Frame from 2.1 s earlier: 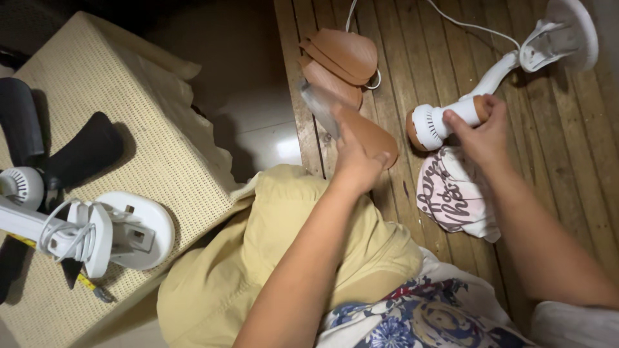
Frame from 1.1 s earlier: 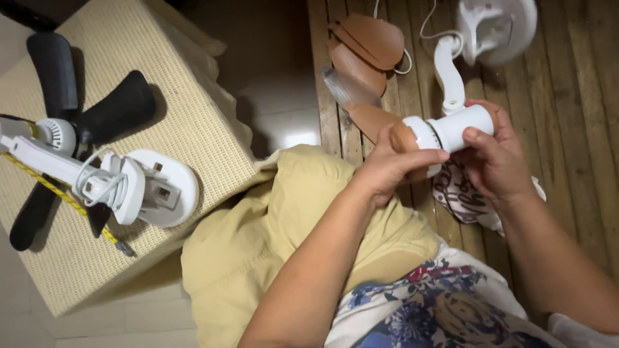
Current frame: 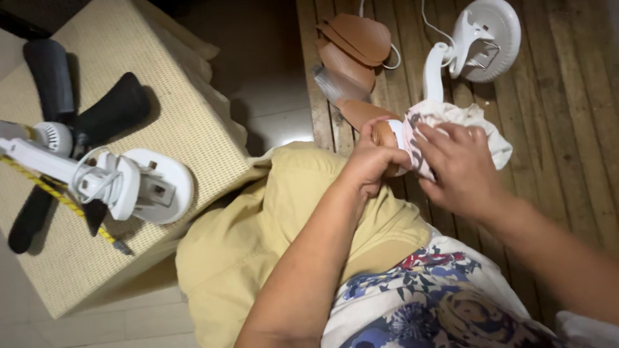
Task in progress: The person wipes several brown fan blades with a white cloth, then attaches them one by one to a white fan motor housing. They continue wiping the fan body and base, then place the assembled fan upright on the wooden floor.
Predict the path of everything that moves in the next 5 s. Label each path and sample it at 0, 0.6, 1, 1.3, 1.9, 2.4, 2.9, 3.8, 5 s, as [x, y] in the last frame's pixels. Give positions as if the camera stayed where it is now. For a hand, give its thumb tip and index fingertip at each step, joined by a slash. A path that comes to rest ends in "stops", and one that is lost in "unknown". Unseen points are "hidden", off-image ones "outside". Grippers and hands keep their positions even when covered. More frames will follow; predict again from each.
white and brown fan body: [411, 140] [409, 142] [423, 149] [426, 151] [431, 147] [422, 141] [411, 151] [418, 124] [380, 153]
white printed cloth: [459, 130] [443, 146] [441, 147] [462, 109] [493, 97] [444, 117] [423, 120] [438, 177] [436, 184]
left hand: [406, 162]/[389, 117] [411, 166]/[389, 119] [414, 180]/[418, 127] [416, 183]/[425, 129] [435, 143]/[387, 123] [411, 124]/[418, 131] [407, 123]/[407, 113] [379, 113]/[393, 110] [392, 131]/[381, 93]
right hand: [424, 181]/[414, 136] [430, 187]/[422, 149] [443, 140]/[441, 115] [451, 78]/[456, 63] [508, 94]/[512, 83] [444, 105]/[445, 98] [426, 140]/[437, 109] [439, 219]/[447, 202] [324, 86]/[324, 34]

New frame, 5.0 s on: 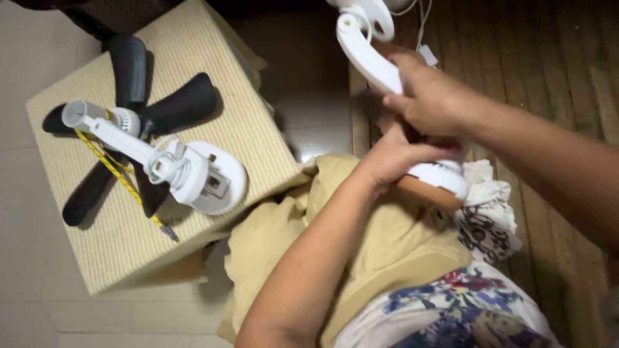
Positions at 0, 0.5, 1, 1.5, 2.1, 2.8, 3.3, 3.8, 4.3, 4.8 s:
white and brown fan body: [430, 169] [397, 131] [359, 111] [354, 112] [361, 116] [295, 63] [367, 189] [385, 176] [361, 166] [356, 141]
white printed cloth: [486, 215] [486, 215] [486, 215] [486, 215] [473, 209] [336, 154] [329, 134] [340, 95] [319, 98] [369, 126]
stack of brown fan blades: [385, 58] [385, 58] [384, 57] [432, 83] [438, 101] stops
left hand: [448, 150]/[435, 114] [375, 103]/[376, 74] [320, 65]/[340, 66] [325, 66]/[340, 72] [331, 77]/[362, 85] [345, 106]/[372, 103] [358, 108]/[386, 105] [383, 134]/[389, 121] [348, 118]/[367, 106] [323, 99]/[350, 101]
right hand: [387, 100]/[392, 54] [424, 53]/[427, 42] [361, 96]/[372, 53] [426, 129]/[431, 101] [471, 239]/[480, 203] [351, 142]/[340, 91] [366, 151]/[361, 97] [393, 105]/[393, 87] [371, 113]/[361, 100] [388, 122]/[370, 117]

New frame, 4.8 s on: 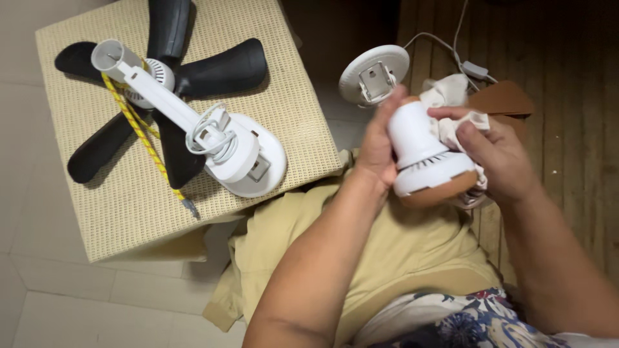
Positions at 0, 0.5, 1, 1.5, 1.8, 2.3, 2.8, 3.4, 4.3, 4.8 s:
white and brown fan body: [421, 140] [413, 132] [415, 109] [471, 87] [511, 100] [557, 66] [554, 60] [552, 66] [516, 84] [492, 119]
white printed cloth: [462, 126] [458, 178] [446, 184] [577, 146] [614, 155] outside [559, 190] [503, 229] stops
left hand: [399, 88]/[420, 96] [386, 91]/[397, 96] [429, 102]/[398, 84] [469, 127]/[443, 44] [512, 115]/[496, 58] [571, 61]/[542, 32] [576, 35]/[536, 22] [589, 105]/[547, 12] [539, 153]/[522, 53] [529, 201]/[513, 121]
right hand: [468, 126]/[440, 117] [487, 115]/[435, 123] [469, 135]/[451, 125] [594, 96]/[598, 78] [490, 110]/[502, 83] [503, 161]/[518, 119] [541, 204]/[559, 148] [455, 112]/[452, 78] [494, 107]/[462, 80] [478, 113]/[453, 101]

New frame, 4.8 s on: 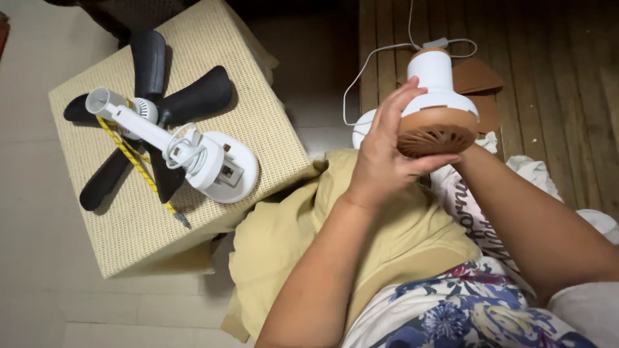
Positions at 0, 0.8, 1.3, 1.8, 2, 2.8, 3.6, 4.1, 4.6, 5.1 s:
white and brown fan body: [433, 97] [421, 93] [426, 110] [428, 105] [425, 95] [397, 116] [384, 86] [412, 87] [405, 88] [404, 93]
white printed cloth: [469, 203] [563, 177] [367, 81] [372, 35] [382, 58] [395, 89] [532, 203] [511, 233] stops
brown fan blade: [445, 178] [445, 178] [445, 178] [445, 178] [445, 178] [445, 178] [445, 178] [444, 174] [482, 117] [452, 148]
left hand: [456, 161]/[421, 93] [437, 161]/[397, 94] [437, 166]/[402, 98] [441, 162]/[407, 93] [444, 160]/[405, 96] [408, 152]/[382, 90] [406, 143]/[362, 79] [419, 147]/[382, 90] [403, 143]/[379, 77] [387, 128]/[372, 77]
right hand: [434, 96]/[413, 89] [579, 137]/[578, 130] [400, 80]/[393, 69] [411, 57]/[408, 39] [437, 52]/[431, 42] [434, 132]/[437, 91] [532, 206]/[540, 192] [455, 186]/[470, 163] [548, 122]/[522, 95] [505, 145]/[489, 113]

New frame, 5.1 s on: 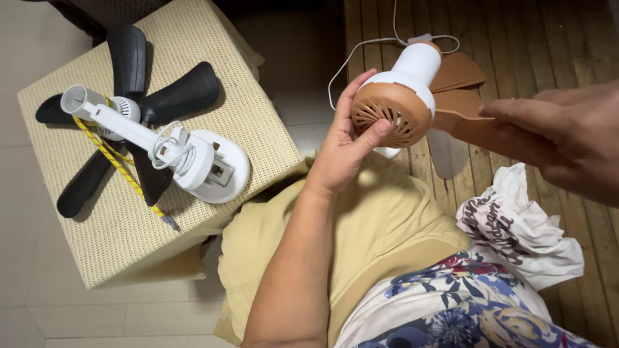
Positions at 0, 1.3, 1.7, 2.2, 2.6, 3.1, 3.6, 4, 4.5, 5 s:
white and brown fan body: [404, 89] [400, 92] [396, 93] [382, 81] [408, 74] [422, 48] [407, 26] [406, 33] [401, 41] [402, 43]
white printed cloth: [517, 230] [517, 230] [517, 230] [517, 230] [506, 216] stops
brown fan blade: [488, 130] [396, 161] [378, 173] [445, 170] [432, 157] [425, 111] [403, 114] [387, 115] [366, 117] [353, 121]
brown fan blade: hidden hidden hidden hidden hidden hidden hidden [472, 98] [447, 159] [491, 97]
stack of brown fan blades: [458, 82] [458, 82] [458, 82] [458, 82] [458, 82] [467, 58] [451, 81] [446, 85] [440, 92] [440, 92]
left hand: [388, 124]/[371, 73] [409, 134]/[378, 81] [409, 130]/[375, 75] [416, 122]/[345, 73] [432, 132]/[369, 71] [432, 111]/[400, 39] [411, 97]/[392, 23] [404, 93]/[383, 23] [402, 96]/[370, 28] [402, 97]/[371, 28]
right hand: [502, 140]/[486, 110] [484, 136]/[491, 124] [461, 143]/[481, 134] [488, 140]/[476, 132] [487, 208]/[505, 182] [453, 108]/[458, 82] [443, 110]/[447, 79] [462, 115]/[490, 88] [460, 142]/[465, 138] [505, 90]/[504, 80]

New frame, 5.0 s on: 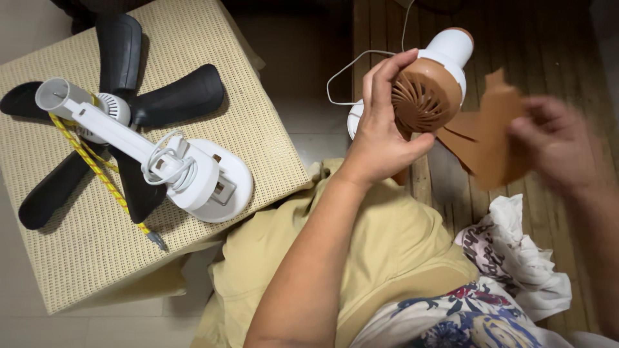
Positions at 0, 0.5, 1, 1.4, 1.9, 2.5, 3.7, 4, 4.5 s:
white and brown fan body: [435, 77] [436, 77] [437, 77] [428, 68] [427, 73] [427, 74] [428, 77] [438, 68] [457, 91]
brown fan blade: [400, 177] [400, 178] [401, 178] [443, 169] [456, 174] [450, 171] [450, 155] [416, 135] [364, 103]
brown fan blade: [501, 130] [518, 112] [531, 92] [518, 106] [497, 117] [483, 114] [512, 127] [472, 159] [424, 184]
stack of brown fan blades: [462, 137] [462, 137] [462, 137] [462, 137] [462, 137] [462, 137] [462, 137] [462, 137] [486, 122]
left hand: [426, 132]/[405, 59] [437, 136]/[413, 54] [433, 133]/[412, 54] [441, 110]/[385, 53] [437, 110]/[382, 48] [448, 113]/[396, 56] [458, 107]/[389, 70] [477, 108]/[383, 54] [462, 143]/[411, 65]
right hand: [517, 126]/[515, 116] [526, 101]/[522, 85] [544, 89]/[539, 77] [550, 110]/[533, 91] [514, 117]/[520, 106] [498, 125]/[506, 115] [528, 138]/[526, 131] [482, 172]/[483, 158] [460, 145]/[467, 128]

